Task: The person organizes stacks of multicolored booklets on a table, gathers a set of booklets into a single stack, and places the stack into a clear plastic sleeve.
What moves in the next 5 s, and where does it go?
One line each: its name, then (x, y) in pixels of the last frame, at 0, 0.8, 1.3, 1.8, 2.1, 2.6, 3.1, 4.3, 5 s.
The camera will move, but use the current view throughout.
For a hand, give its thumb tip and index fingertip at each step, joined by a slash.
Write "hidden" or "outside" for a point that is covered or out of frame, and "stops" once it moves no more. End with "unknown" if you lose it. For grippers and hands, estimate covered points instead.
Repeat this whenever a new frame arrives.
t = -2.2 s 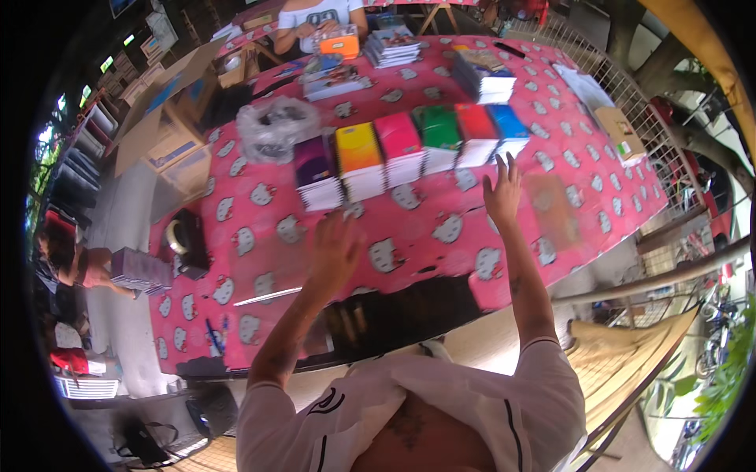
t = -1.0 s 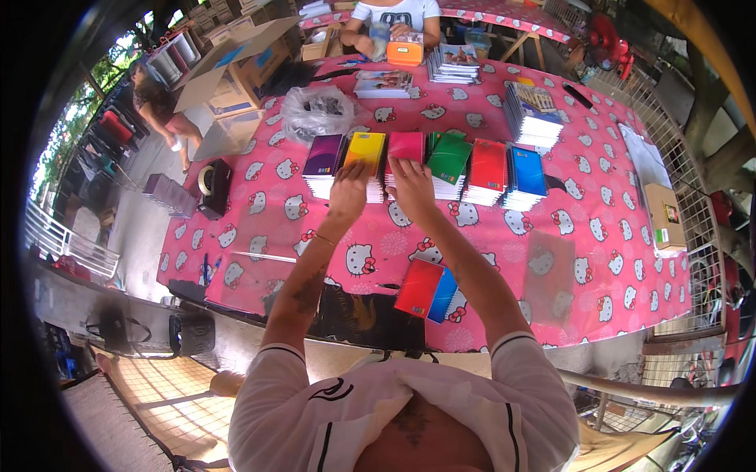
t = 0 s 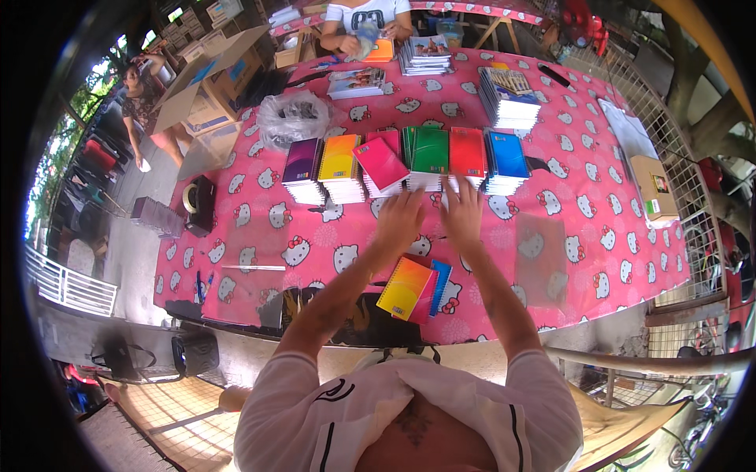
pink booklet: (380, 163) (378, 163) (404, 200) (414, 198) (413, 267) (411, 283) (428, 245) (420, 315) (420, 315)
pink booklet: hidden hidden (403, 215) (408, 222) (408, 222) (408, 222) (408, 222) (408, 222) (424, 219)
purple booklet: (302, 159) (302, 159) (302, 159) (302, 159) (302, 159) (302, 159) (302, 159) (421, 280) (436, 298)
yellow booklet: (339, 157) (339, 157) (339, 157) (339, 157) (339, 157) (339, 157) (339, 157) (332, 159) (410, 284)
left hand: (424, 209)/(422, 188) (359, 217)/(356, 187) (362, 197)/(360, 173) (392, 200)/(383, 184) (333, 197)/(328, 172) (345, 186)/(343, 165) (407, 253)/(407, 230) (335, 188)/(338, 154) (411, 234)/(414, 212)
right hand: (451, 199)/(446, 185) (412, 199)/(399, 180) (426, 191)/(427, 182) (440, 211)/(440, 202) (408, 299)/(403, 286) (412, 291)/(415, 269) (438, 236)/(445, 216) (431, 277)/(450, 248) (463, 232)/(454, 212)

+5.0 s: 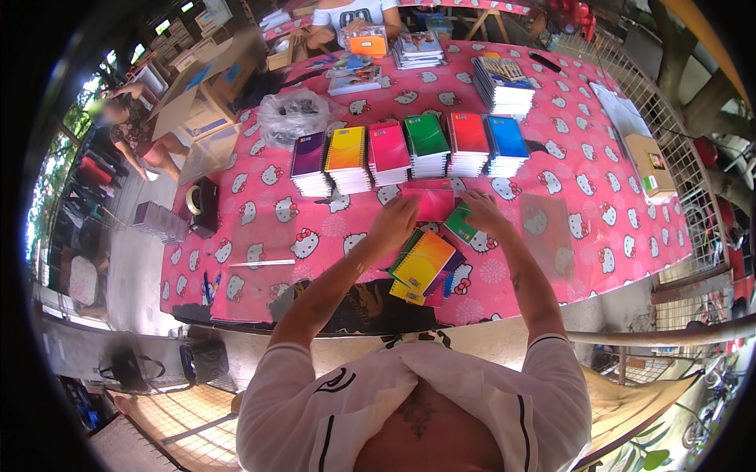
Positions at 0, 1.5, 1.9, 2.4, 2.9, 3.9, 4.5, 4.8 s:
pink booklet: (430, 202) (383, 137) stops
green booklet: (464, 221) (495, 228) (513, 233) (477, 242) (445, 266) hidden hidden hidden
purple booklet: (308, 153) (308, 153) (299, 157) (288, 156) (394, 225) (395, 290) hidden hidden
stack of multicolored booklets: hidden hidden hidden hidden hidden (402, 304) (376, 283) (375, 286)
left hand: (417, 219)/(419, 198) (419, 155)/(410, 141) (295, 169)/(276, 168) (282, 163)/(271, 153) (381, 204)/(404, 191) (393, 316)/(392, 288) (388, 294)/(366, 257) (389, 299)/(366, 259)
right hand: (467, 216)/(457, 197) (497, 231)/(498, 224) (511, 235)/(512, 224) (475, 244)/(488, 220) (442, 264)/(460, 243) (423, 275)/(412, 273) (378, 292)/(394, 247) (374, 298)/(386, 256)

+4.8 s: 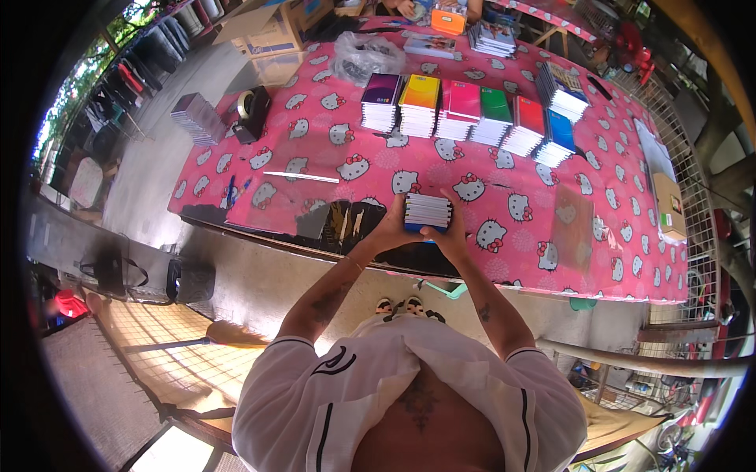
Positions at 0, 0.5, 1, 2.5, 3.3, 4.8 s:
stack of multicolored booklets: (426, 214) (429, 215) (428, 214) (284, 163) stops
clear plastic sleeve: (302, 168) (302, 168) (302, 168) (302, 184) (300, 181) (303, 172)
left hand: (427, 237)/(417, 194) (420, 229)/(414, 174) (434, 230)/(422, 194) (273, 220)/(274, 214) (272, 180)/(273, 178) (308, 148)/(312, 144)
right hand: (417, 229)/(439, 194) (418, 232)/(434, 199) (423, 223)/(438, 195) (312, 221)/(314, 217) (320, 190)/(325, 186) (282, 192)/(287, 174)

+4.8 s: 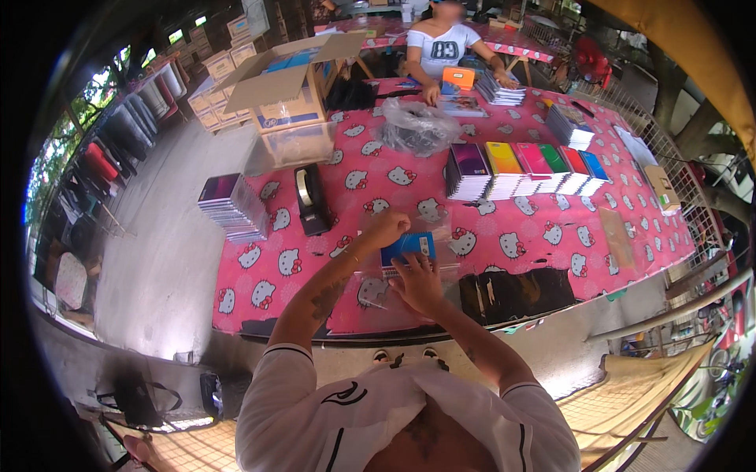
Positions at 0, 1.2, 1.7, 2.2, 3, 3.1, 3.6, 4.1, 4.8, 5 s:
stack of multicolored booklets: (408, 251) (409, 252) (409, 253) (410, 252) (407, 251) (407, 250) (408, 254) (402, 259) (399, 262) (397, 263)
clear plastic sleeve: (408, 257) (404, 258) (404, 252) (410, 254) (408, 253) (408, 250) (408, 257) (399, 257) (395, 257) (391, 256)
left hand: (405, 231)/(407, 225) (373, 257)/(372, 247) (307, 217)/(307, 217) (402, 245)/(395, 250) (405, 264)/(394, 257) (405, 265)/(397, 257) (416, 273)/(415, 260) (322, 226)/(308, 213) (317, 234)/(321, 225) (373, 245)/(383, 231)
right hand: (394, 283)/(396, 263) (419, 275)/(420, 251) (416, 279)/(418, 255) (412, 279)/(415, 257) (415, 278)/(415, 255) (414, 280)/(413, 254) (405, 233)/(413, 231) (417, 255)/(414, 237) (386, 262)/(391, 247) (383, 259)/(386, 242)

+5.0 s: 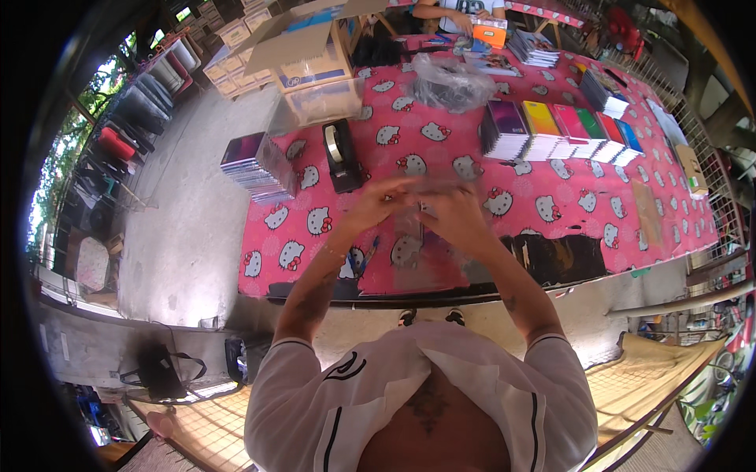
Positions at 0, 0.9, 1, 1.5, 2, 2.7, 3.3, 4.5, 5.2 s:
left hand: (408, 202)/(418, 187) (431, 191)/(433, 177) (432, 194)/(435, 185) (426, 188)/(427, 180) (440, 202)/(441, 182) (431, 213)/(432, 200) (428, 192)/(420, 174) (416, 190)/(413, 184) (448, 214)/(443, 177)
right hand: (419, 216)/(422, 198) (448, 190)/(444, 178) (441, 182)/(435, 175) (438, 192)/(431, 186) (440, 191)/(433, 180) (441, 216)/(441, 205) (446, 198)/(451, 183) (449, 198)/(457, 183) (458, 199)/(462, 190)

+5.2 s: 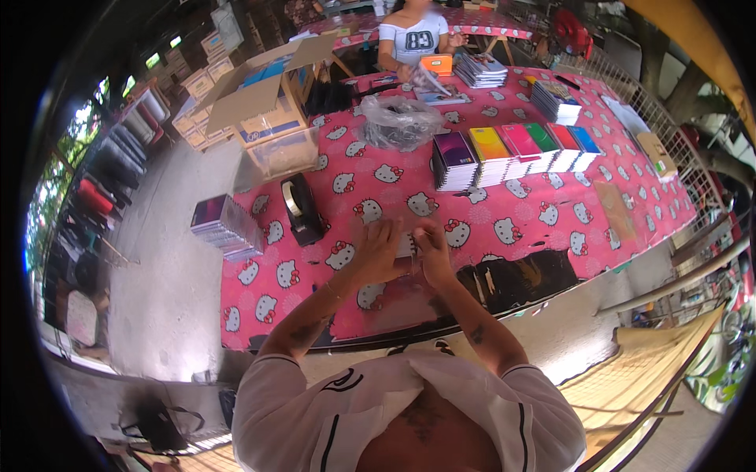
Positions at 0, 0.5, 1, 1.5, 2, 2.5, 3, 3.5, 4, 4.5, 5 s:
stack of multicolored booklets: (402, 251) (403, 251) (396, 264) (393, 267) (391, 270) (403, 271) (406, 269) (404, 277) (399, 264) (397, 264) (407, 264)
clear plastic sleeve: (403, 249) (404, 246) (395, 259) (392, 262) (389, 263) (401, 266) (402, 261) (402, 271) (397, 260) (394, 260) (405, 260)
left hand: (408, 254)/(398, 218) (392, 275)/(371, 246) (302, 223)/(295, 222) (300, 231)/(301, 233) (373, 254)/(379, 243) (402, 249)/(406, 241) (397, 253)/(397, 235) (394, 267)/(394, 257) (359, 228)/(348, 218) (303, 224)/(304, 225) (394, 243)/(399, 230)
right hand: (416, 238)/(420, 228) (415, 260)/(414, 242) (409, 236)/(406, 228) (382, 273)/(379, 259) (378, 272)/(377, 251) (407, 286)/(401, 263) (407, 246)/(404, 223) (410, 266)/(403, 243) (407, 252)/(407, 235) stops

